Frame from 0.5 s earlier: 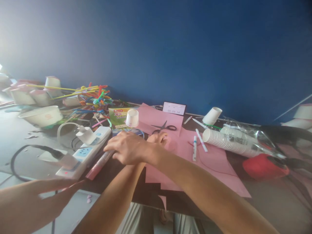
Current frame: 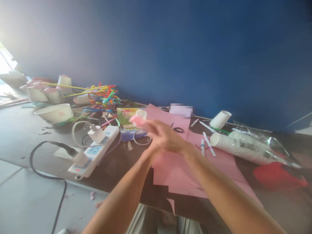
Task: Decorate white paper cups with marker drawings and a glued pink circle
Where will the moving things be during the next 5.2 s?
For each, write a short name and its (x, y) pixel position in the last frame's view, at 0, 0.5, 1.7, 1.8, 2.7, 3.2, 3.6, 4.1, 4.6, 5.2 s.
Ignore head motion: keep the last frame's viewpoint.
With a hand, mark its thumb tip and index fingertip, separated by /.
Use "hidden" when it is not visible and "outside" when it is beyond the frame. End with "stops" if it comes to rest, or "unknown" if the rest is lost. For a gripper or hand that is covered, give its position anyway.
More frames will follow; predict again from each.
pink and white glue stick: (144, 125) (174, 137) (178, 133) (178, 133) (176, 132) (175, 131) (184, 132) (201, 133) (189, 137) (185, 141)
pink glue stick cap: (135, 120) (167, 129) hidden hidden hidden hidden hidden hidden hidden hidden
pink paper circle: hidden hidden (178, 144) (178, 144) (176, 143) (174, 143) (174, 143) (171, 143) (172, 145) (175, 148)
left hand: (161, 129)/(167, 134) (163, 121)/(164, 124) (178, 131)/(180, 129) (176, 129)/(179, 128) (175, 128)/(177, 128) (173, 125)/(176, 127) (175, 126)/(179, 129) (166, 144)/(173, 141) unknown
right hand: (151, 134)/(145, 129) (176, 141)/(173, 144) (185, 138)/(181, 132) (185, 138)/(183, 133) (185, 137)/(181, 137) (191, 133)/(181, 136) (189, 137)/(190, 130) (214, 127)/(208, 132) (192, 133)/(187, 135) (185, 139)/(181, 140)

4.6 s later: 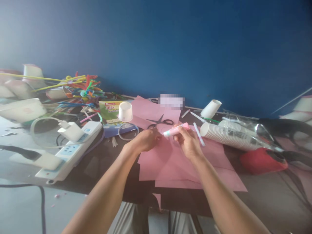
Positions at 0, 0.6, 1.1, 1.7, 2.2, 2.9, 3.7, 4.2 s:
pink and white glue stick: (176, 130) (172, 135) (171, 135) (170, 136) (173, 134) (175, 133) (176, 132) (172, 135)
right hand: (179, 126)/(174, 127) (171, 132)/(167, 134) (171, 134)/(168, 134) (167, 137)/(166, 135) (172, 134)/(170, 134) (173, 131)/(170, 135) (176, 130)/(172, 131) (171, 135)/(169, 134)

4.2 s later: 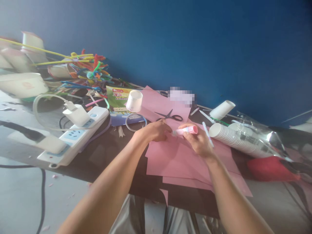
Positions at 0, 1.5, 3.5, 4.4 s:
right hand: (184, 131)/(181, 129) (183, 135)/(179, 134) (185, 132)/(182, 131) (191, 129)/(186, 127)

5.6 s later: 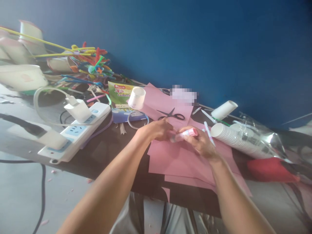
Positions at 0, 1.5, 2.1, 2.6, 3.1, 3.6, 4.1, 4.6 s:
pink and white glue stick: (185, 135) hidden (207, 123) (206, 123) (209, 120) stops
pink paper circle: (174, 138) (175, 132) (175, 132) (175, 132) (175, 134) (186, 121) stops
left hand: (169, 138)/(174, 132) (169, 123)/(174, 113) (169, 128)/(166, 127) (168, 129)/(167, 128) (167, 128)/(167, 128) (176, 121)/(174, 122) (179, 122)/(174, 123) (183, 124)/(179, 124)

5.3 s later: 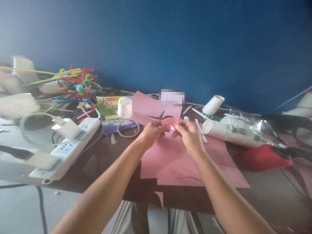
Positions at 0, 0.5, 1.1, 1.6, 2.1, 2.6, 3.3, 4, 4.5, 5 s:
pink paper circle: (171, 123) (172, 122) (169, 120) (169, 120) (172, 130) (171, 131) (171, 133) (181, 123) (179, 119) (169, 134)
left hand: (170, 129)/(168, 129) (171, 127)/(169, 126) (169, 126)/(166, 130) (168, 125)/(167, 127) (162, 125)/(169, 123) (166, 118)/(164, 129) (168, 124)/(162, 130) (159, 127)/(165, 125) (165, 124)/(167, 117) (168, 125)/(167, 122)

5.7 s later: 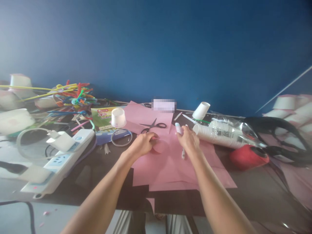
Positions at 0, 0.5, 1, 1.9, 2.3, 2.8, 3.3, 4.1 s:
pink and white glue stick: (179, 130) (185, 123) (188, 122) (193, 120) (197, 118) (197, 118) (185, 123) (173, 130)
white paper cup: (118, 118) (118, 118) (118, 118) (126, 110) (184, 170) (167, 147) (169, 145) (170, 145)
left hand: (157, 140)/(159, 138) (153, 131)/(154, 131) (132, 118)/(132, 116) (136, 115)/(126, 105) (191, 181)/(185, 159) (174, 155)/(169, 137) (172, 154)/(170, 139) (172, 154)/(168, 144)
right hand: (177, 132)/(181, 129) (185, 124)/(186, 117) unknown

